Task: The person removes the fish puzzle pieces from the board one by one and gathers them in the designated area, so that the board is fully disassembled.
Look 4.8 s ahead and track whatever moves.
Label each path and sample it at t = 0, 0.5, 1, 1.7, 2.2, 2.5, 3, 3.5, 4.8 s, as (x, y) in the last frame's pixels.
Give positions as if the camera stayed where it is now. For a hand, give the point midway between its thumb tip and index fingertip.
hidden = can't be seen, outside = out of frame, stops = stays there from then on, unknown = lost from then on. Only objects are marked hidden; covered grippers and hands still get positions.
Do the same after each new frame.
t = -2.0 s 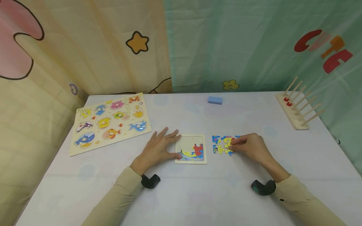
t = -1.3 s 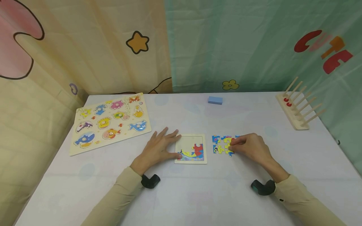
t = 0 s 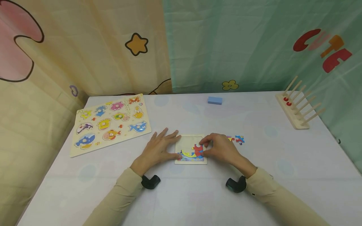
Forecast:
red fish-tail puzzle piece: (199, 149) (198, 150) (198, 148) (223, 146) (240, 148) stops
right hand: (200, 151) (200, 150) (199, 148) (224, 144) (241, 146) (243, 147) (244, 148) (243, 141) (182, 155)

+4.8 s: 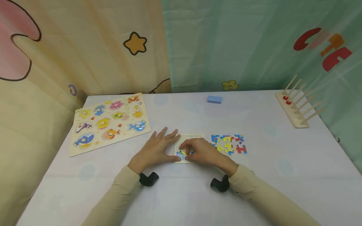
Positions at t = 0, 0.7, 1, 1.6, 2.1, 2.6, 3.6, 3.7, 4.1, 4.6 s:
blue corner puzzle piece with pink coral: (180, 156) (180, 155) (180, 155) (180, 154) (195, 156) (212, 159) (218, 161) stops
right hand: (182, 154) (182, 155) (180, 155) (179, 153) (196, 155) (213, 158) (218, 159) (218, 159) (219, 158) (206, 154)

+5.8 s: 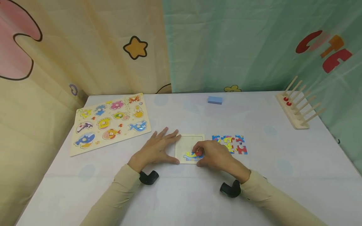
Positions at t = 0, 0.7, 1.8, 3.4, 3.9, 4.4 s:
yellow and blue edge puzzle piece: (191, 156) (190, 156) (189, 156) (229, 161) stops
right hand: (194, 160) (194, 161) (191, 157) (232, 159) (234, 160) (234, 156)

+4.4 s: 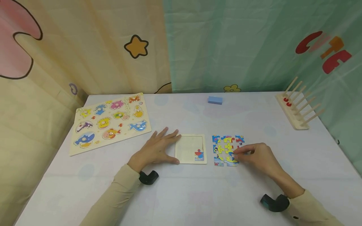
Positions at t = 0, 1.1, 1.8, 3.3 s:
right hand: (234, 156) (200, 152) (200, 154) unknown

